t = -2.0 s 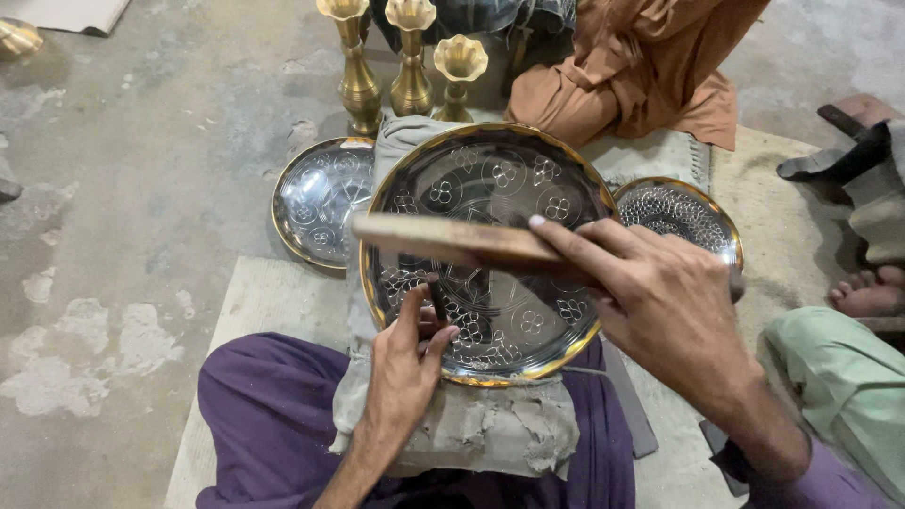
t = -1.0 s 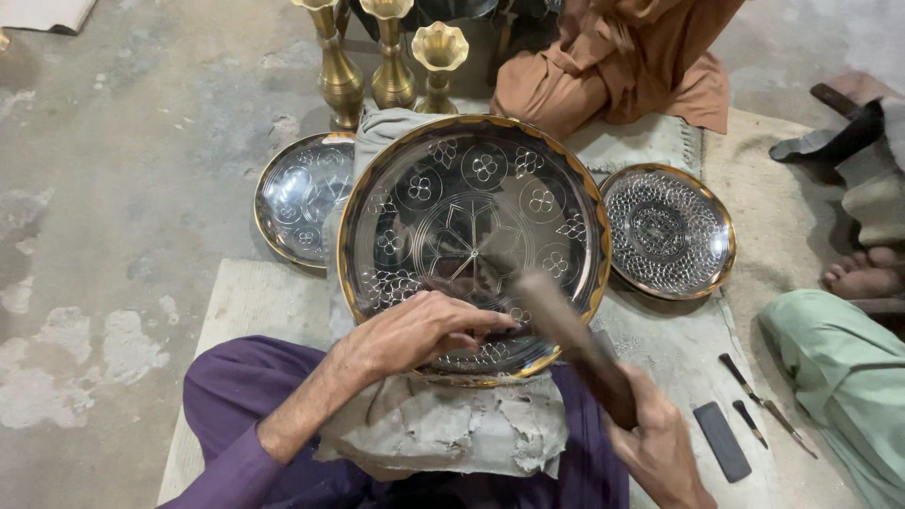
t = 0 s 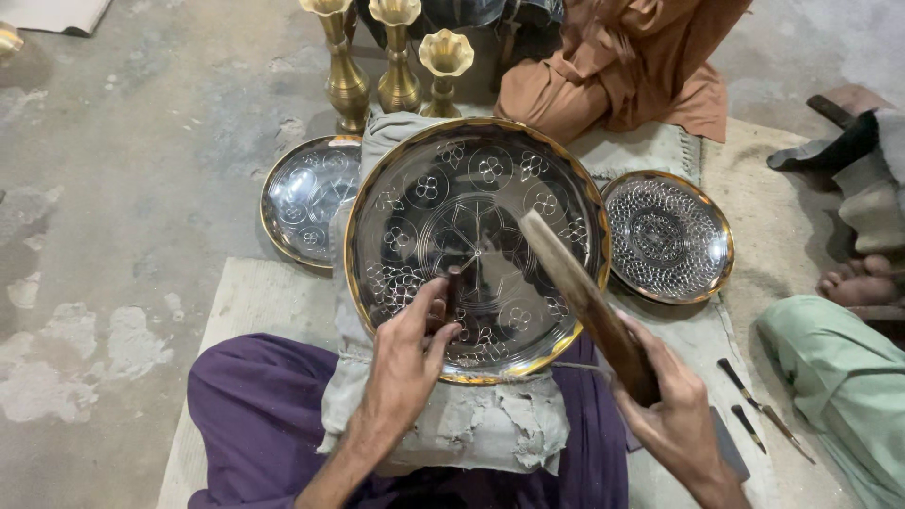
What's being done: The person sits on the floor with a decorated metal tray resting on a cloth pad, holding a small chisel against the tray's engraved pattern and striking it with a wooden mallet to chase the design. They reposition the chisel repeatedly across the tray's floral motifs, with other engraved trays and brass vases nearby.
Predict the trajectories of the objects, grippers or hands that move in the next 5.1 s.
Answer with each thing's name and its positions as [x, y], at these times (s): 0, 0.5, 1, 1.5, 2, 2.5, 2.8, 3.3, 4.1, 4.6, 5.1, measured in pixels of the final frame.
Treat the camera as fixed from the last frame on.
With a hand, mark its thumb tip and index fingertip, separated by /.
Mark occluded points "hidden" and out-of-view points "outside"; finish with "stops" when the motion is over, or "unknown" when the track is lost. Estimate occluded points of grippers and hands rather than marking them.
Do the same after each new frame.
wooden mallet stick: [594, 314] [504, 211] [499, 216] [544, 242] [570, 283] [579, 289] [586, 343] [615, 367] [664, 368] [660, 318] [589, 266]
small dark metal chisel: [452, 294] [436, 302] [442, 299] [469, 301] [473, 302] [492, 310] [500, 322] [511, 328] [519, 341] [502, 315] [490, 302]
left hand: [454, 326]/[452, 281] [454, 324]/[432, 288] [452, 325]/[436, 286] [464, 334]/[462, 287] [466, 335]/[469, 286] [471, 341]/[487, 295] [473, 351]/[501, 302] [487, 349]/[520, 310] [486, 351]/[522, 326] [474, 342]/[499, 296] [468, 332]/[483, 287]
right hand: [608, 377]/[625, 314] [583, 284]/[543, 200] [578, 279]/[543, 205] [603, 304]/[587, 232] [630, 334]/[610, 266] [621, 359]/[612, 290] [626, 397]/[630, 346] [625, 429]/[642, 378] [611, 400]/[631, 370] [616, 371]/[631, 331] [616, 328]/[618, 267]

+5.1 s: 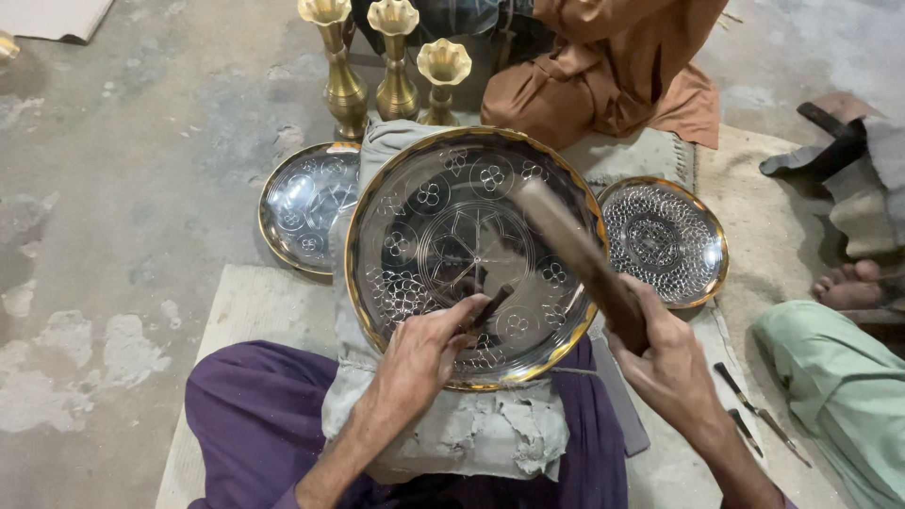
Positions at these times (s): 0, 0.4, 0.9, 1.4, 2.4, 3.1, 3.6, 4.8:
wooden mallet stick: [587, 271] [561, 292] [562, 274] [493, 241] [540, 267] [593, 371] [610, 362] [576, 322]
small dark metal chisel: [489, 308] [477, 309] [440, 308] [439, 313] [471, 302] [501, 345] [511, 323] [497, 314]
left hand: [467, 338]/[481, 293] [461, 336]/[467, 292] [458, 334]/[437, 291] [459, 335]/[437, 296] [462, 339]/[464, 291] [477, 368]/[518, 332] [488, 349]/[515, 303] [473, 343]/[492, 295]
right hand: [614, 333]/[615, 273] [617, 329]/[599, 267] [606, 302]/[570, 250] [574, 276]/[523, 206] [607, 307]/[578, 243] [615, 410]/[634, 379] [618, 430]/[638, 373] [623, 366]/[626, 317]

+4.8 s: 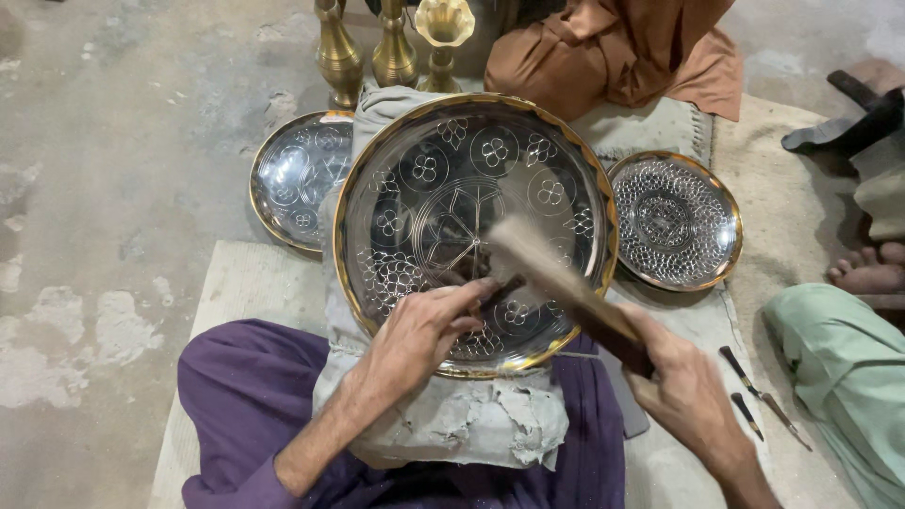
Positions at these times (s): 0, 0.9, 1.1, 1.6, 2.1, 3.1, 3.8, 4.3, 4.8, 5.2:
wooden mallet stick: [580, 304] [498, 222] [493, 236] [491, 219] [540, 194] [672, 285] [607, 336] [597, 346] [691, 357] [642, 331]
small dark metal chisel: [498, 296] [442, 289] [442, 292] [451, 288] [468, 283] [504, 304] [513, 322] [513, 327] [499, 286] [519, 311]
left hand: [472, 324]/[492, 276] [462, 317]/[437, 272] [463, 317]/[436, 273] [463, 314]/[445, 272] [468, 316]/[461, 268] [474, 336]/[511, 288] [483, 344]/[522, 304] [477, 346]/[519, 314] [481, 316]/[503, 269] [490, 333]/[532, 299]
right hand: [627, 349]/[632, 299] [593, 258]/[550, 184] [587, 253]/[532, 200] [587, 254]/[538, 204] [613, 280]/[587, 220] [611, 358]/[620, 320] [606, 384]/[619, 358] [602, 400]/[618, 367] [607, 417]/[655, 381] [592, 401]/[607, 395]

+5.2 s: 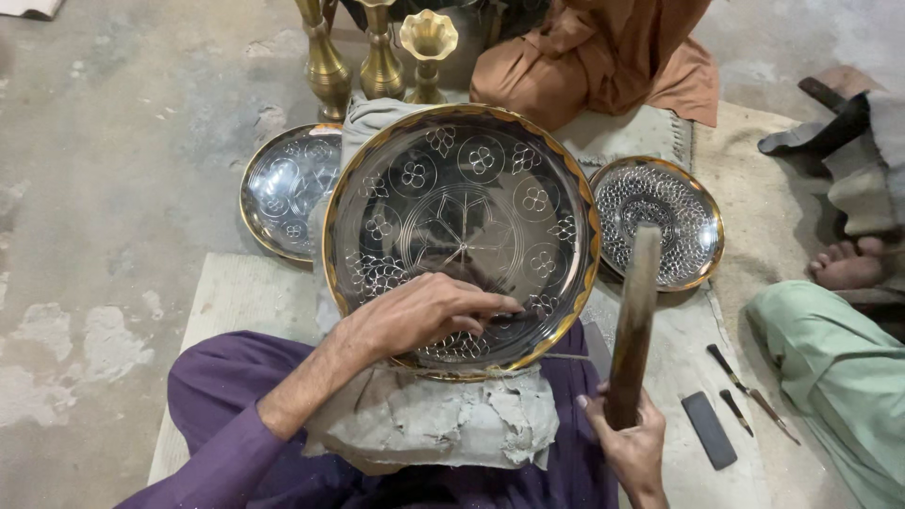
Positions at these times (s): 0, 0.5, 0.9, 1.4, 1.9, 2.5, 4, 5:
wooden mallet stick: [632, 332] [601, 339] [599, 322] [635, 279] [582, 203] [502, 231] [545, 265] [610, 301]
small dark metal chisel: [509, 315] [514, 327] [514, 323] [499, 304] [466, 283] [435, 287] [475, 285] [502, 299]
left hand: [481, 337]/[521, 303] [481, 337]/[522, 312] [472, 326]/[516, 302] [468, 326]/[497, 286] [454, 312]/[457, 264] [448, 311]/[429, 270] [467, 316]/[472, 262] [481, 324]/[513, 284]
right hand: [585, 404]/[600, 398] [594, 384]/[608, 375] [589, 381]/[600, 364] [598, 361]/[607, 336] [598, 297]/[621, 227] [593, 265]/[540, 196] [615, 309]/[601, 257] [608, 355]/[626, 333]

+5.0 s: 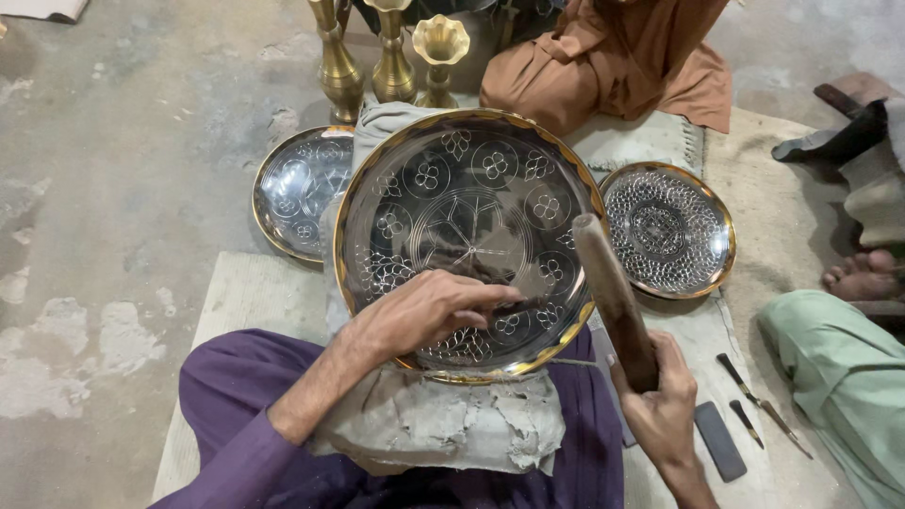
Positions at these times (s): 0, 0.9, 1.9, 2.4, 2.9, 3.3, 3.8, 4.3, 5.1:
wooden mallet stick: [618, 307] [603, 257] [475, 256] [421, 214] [456, 246] [474, 167] [535, 193] [554, 211] [609, 292]
small dark metal chisel: [509, 303] [498, 292] [438, 293] [434, 295] [436, 292] [458, 284] [474, 285] [478, 286] [518, 301]
left hand: [487, 327]/[520, 288] [471, 316]/[494, 273] [455, 311]/[427, 274] [455, 309]/[424, 280] [457, 307]/[422, 274] [463, 310]/[449, 262] [471, 313]/[469, 267] [476, 314]/[475, 265] [484, 322]/[520, 286]
right hand: [614, 361]/[634, 340] [616, 324]/[626, 290] [567, 258]/[513, 209] [558, 250]/[517, 181] [561, 246]/[503, 200] [585, 266]/[555, 209] [591, 276]/[586, 236] [603, 287]/[597, 246] [616, 349]/[636, 321]

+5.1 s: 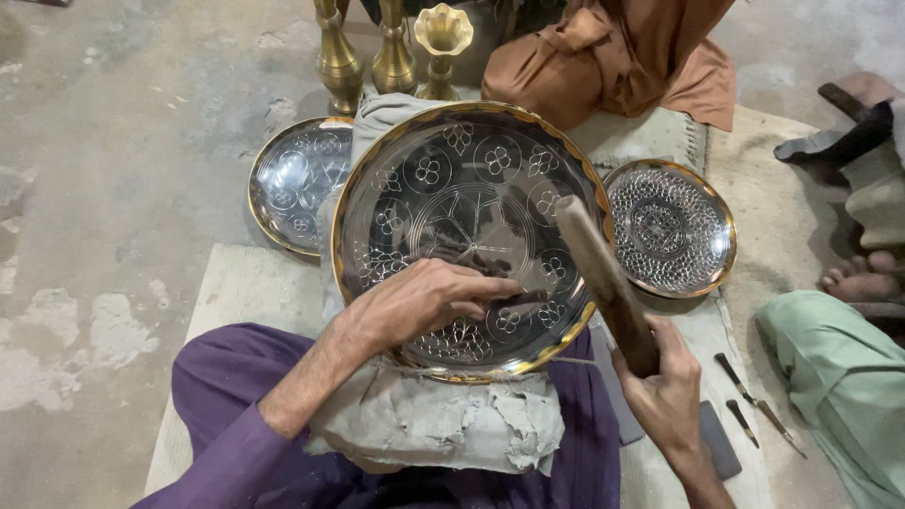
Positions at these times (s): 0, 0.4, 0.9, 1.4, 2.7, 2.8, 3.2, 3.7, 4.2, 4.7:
wooden mallet stick: [609, 290] [596, 316] [588, 271] [523, 240] [435, 229] [450, 247] [410, 172] [453, 198] [478, 228] [492, 220]
small dark metal chisel: [518, 298] [518, 301] [504, 280] [453, 275] [427, 291] [428, 290] [436, 282] [444, 275] [451, 275] [462, 278]
left hand: [483, 319]/[520, 283] [482, 320]/[524, 293] [476, 307]/[501, 265] [455, 296]/[447, 251] [453, 300]/[421, 278] [454, 301]/[419, 277] [457, 298]/[427, 262] [461, 298]/[435, 259] [461, 299]/[443, 256] [463, 304]/[452, 260]
right hand: [615, 347]/[635, 320] [612, 354]/[633, 331] [626, 322]/[639, 279] [603, 264]/[566, 198] [549, 240]/[501, 194] [543, 231]/[489, 195] [557, 234]/[516, 186] [571, 232]/[536, 173] [581, 246]/[541, 199] [597, 261]/[563, 206]

